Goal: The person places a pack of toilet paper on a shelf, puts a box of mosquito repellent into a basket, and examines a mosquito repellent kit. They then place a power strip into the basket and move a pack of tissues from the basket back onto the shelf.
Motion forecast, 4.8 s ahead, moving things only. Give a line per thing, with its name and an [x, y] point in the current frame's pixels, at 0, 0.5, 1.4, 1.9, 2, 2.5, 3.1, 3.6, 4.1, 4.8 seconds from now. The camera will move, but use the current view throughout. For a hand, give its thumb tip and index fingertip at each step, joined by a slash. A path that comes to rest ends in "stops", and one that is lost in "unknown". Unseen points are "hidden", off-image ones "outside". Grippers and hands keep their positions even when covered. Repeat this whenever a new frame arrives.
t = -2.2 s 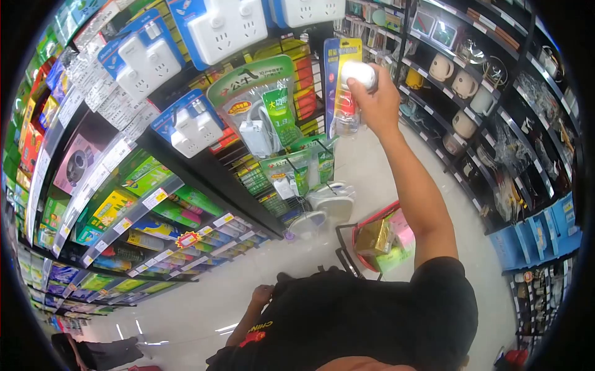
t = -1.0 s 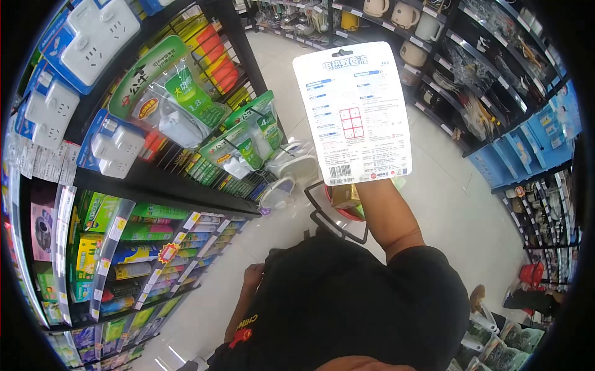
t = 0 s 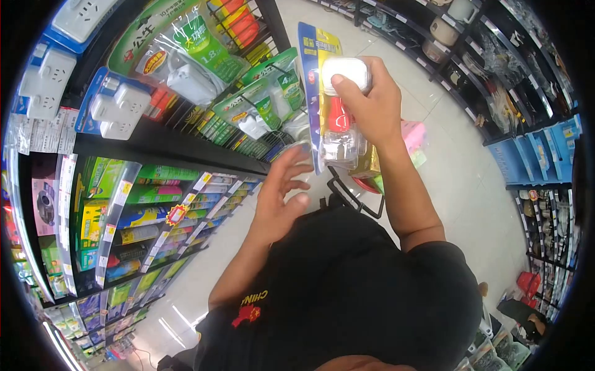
blue and yellow mosquito repellent kit: [330, 100] [312, 114] [304, 120] [290, 121] [290, 120] [290, 114] [292, 123] [286, 129] [294, 129] [308, 141]
left hand: [304, 182]/[300, 149] [284, 152]/[298, 140] [275, 166]/[292, 153] [265, 170]/[280, 156] [265, 168]/[279, 154] [269, 163]/[283, 147] [269, 172]/[281, 155] [267, 182]/[276, 167] [275, 181]/[282, 165] [290, 184]/[284, 161]
right hand: [335, 78]/[350, 70] [331, 97]/[341, 81] [374, 103]/[366, 92] [354, 103]/[350, 95] [353, 103]/[350, 95] [338, 119]/[341, 99] [320, 143]/[327, 106] [317, 150]/[320, 107] [324, 150]/[328, 107] [322, 148]/[331, 103]

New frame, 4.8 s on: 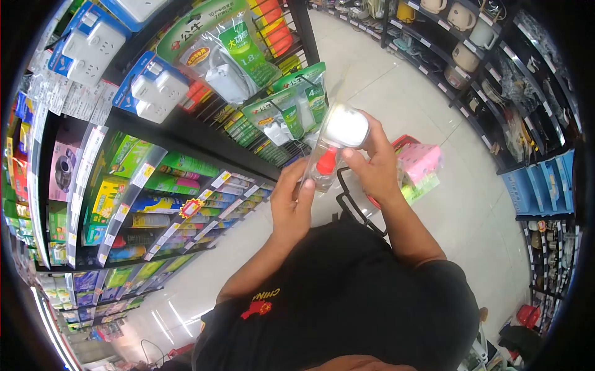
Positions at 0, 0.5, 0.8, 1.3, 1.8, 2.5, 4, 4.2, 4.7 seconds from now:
blue and yellow mosquito repellent kit: [330, 144] [336, 137] [336, 136] [339, 136] [342, 141] [320, 135] [346, 84] [348, 29] outside
left hand: [310, 181]/[307, 160] [315, 184]/[312, 163] [318, 185]/[313, 164] [328, 197]/[317, 163] [336, 199]/[321, 162] [288, 173]/[303, 162] [319, 189]/[309, 161] [317, 204]/[312, 188] [284, 235]/[284, 236]
right hand: [342, 149]/[353, 113] [342, 152]/[357, 113] [341, 152]/[357, 114] [353, 143]/[358, 111] [355, 132]/[357, 115] [358, 134]/[353, 119] [348, 78]/[357, 58] [352, 24]/[359, 8] outside

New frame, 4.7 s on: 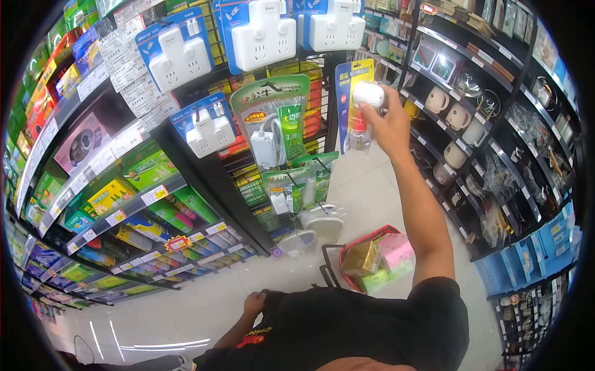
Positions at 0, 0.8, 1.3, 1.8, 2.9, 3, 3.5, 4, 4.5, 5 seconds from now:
blue and yellow mosquito repellent kit: [357, 105] [346, 106] [331, 96] stops
red shopping basket with goods: [374, 261] [374, 261] [374, 261] [374, 261] [378, 256] [376, 257] [364, 271] [339, 292] [340, 289] [355, 270]
left hand: [265, 294]/[263, 295] [263, 292]/[263, 298] [260, 300]/[259, 307] [262, 304]/[261, 308] [264, 304]/[263, 306] [258, 305]/[259, 308] [247, 330]/[246, 328] [241, 337]/[243, 340] [236, 352]/[235, 352] [231, 330]/[227, 324]
right hand: [364, 106]/[379, 89] [353, 109]/[369, 94] [335, 101]/[353, 88] [337, 191]/[350, 180] [329, 271]/[327, 282] [329, 271]/[329, 281] [328, 281]/[332, 285] [327, 288]/[327, 301] [317, 291]/[321, 303] [311, 283]/[313, 292]

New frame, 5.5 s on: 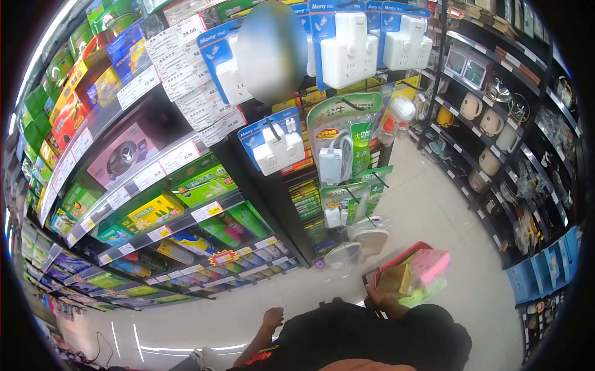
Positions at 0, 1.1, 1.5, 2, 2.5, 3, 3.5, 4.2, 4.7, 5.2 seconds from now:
red shopping basket with goods: [407, 276] [414, 277] [416, 280] [414, 279] [413, 279] [412, 278] [412, 278] [408, 276] [399, 276] [382, 283]
left hand: [282, 309]/[284, 310] [359, 56]/[306, 15] [359, 54]/[314, 19] [357, 54]/[308, 17] [355, 52]/[311, 17] [358, 53]/[314, 18] [354, 53]/[311, 17] [336, 207]/[332, 173] [272, 344]/[270, 350] [264, 339]/[261, 341]
right hand: [367, 286]/[367, 301] [369, 286]/[365, 298] [371, 287]/[366, 300] [368, 291]/[365, 301] [368, 291]/[367, 301] [368, 290]/[366, 301] [370, 290]/[367, 301] [368, 290]/[366, 305] [364, 296]/[363, 294] [351, 297]/[353, 300]

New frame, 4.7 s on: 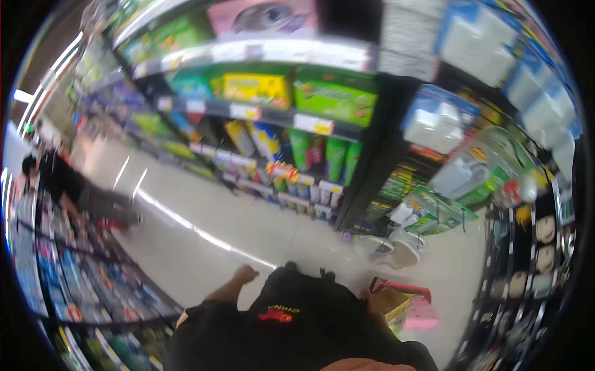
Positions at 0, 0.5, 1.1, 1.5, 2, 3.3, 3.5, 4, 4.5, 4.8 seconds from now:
red shopping basket with goods: [400, 304] [389, 299] [345, 295] [308, 270] hidden hidden hidden hidden hidden hidden
left hand: [260, 274]/[252, 278] [258, 266]/[253, 265] [220, 268]/[219, 269] [209, 279]/[211, 283] [185, 234]/[186, 238] [153, 235]/[156, 240] [150, 238]/[153, 243] [137, 223]/[139, 229] [133, 183]/[136, 187] [126, 193]/[129, 197]
right hand: [362, 296]/[362, 293] [354, 289]/[353, 292] [314, 284]/[318, 286] [283, 268]/[288, 270] [281, 250]/[281, 245] [193, 210]/[197, 214] [189, 206]/[193, 210] [180, 187]/[184, 190] [166, 173]/[169, 178] [157, 172]/[160, 177]

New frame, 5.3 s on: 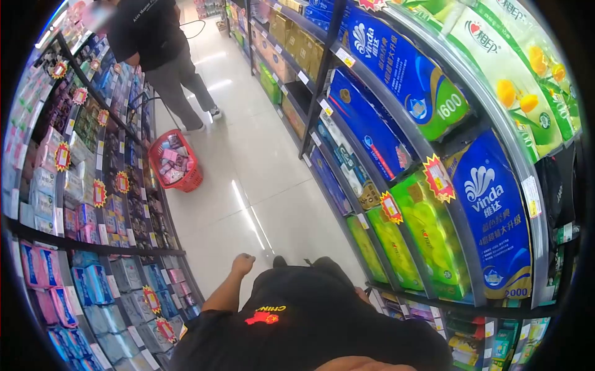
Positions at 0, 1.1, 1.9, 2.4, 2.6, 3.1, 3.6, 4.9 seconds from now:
left hand: [254, 257]/[251, 259] [259, 160]/[256, 164] [224, 126]/[223, 132] [201, 129]/[200, 134] [203, 116]/[202, 122] [210, 78]/[209, 83] [207, 65]/[206, 70] [218, 41]/[217, 45]
right hand: [357, 284]/[350, 289] [337, 236]/[341, 223] [297, 163]/[298, 171] [275, 125]/[272, 134] [271, 115]/[269, 124] [269, 114]/[269, 118] [252, 79]/[250, 82] [248, 58]/[247, 64]

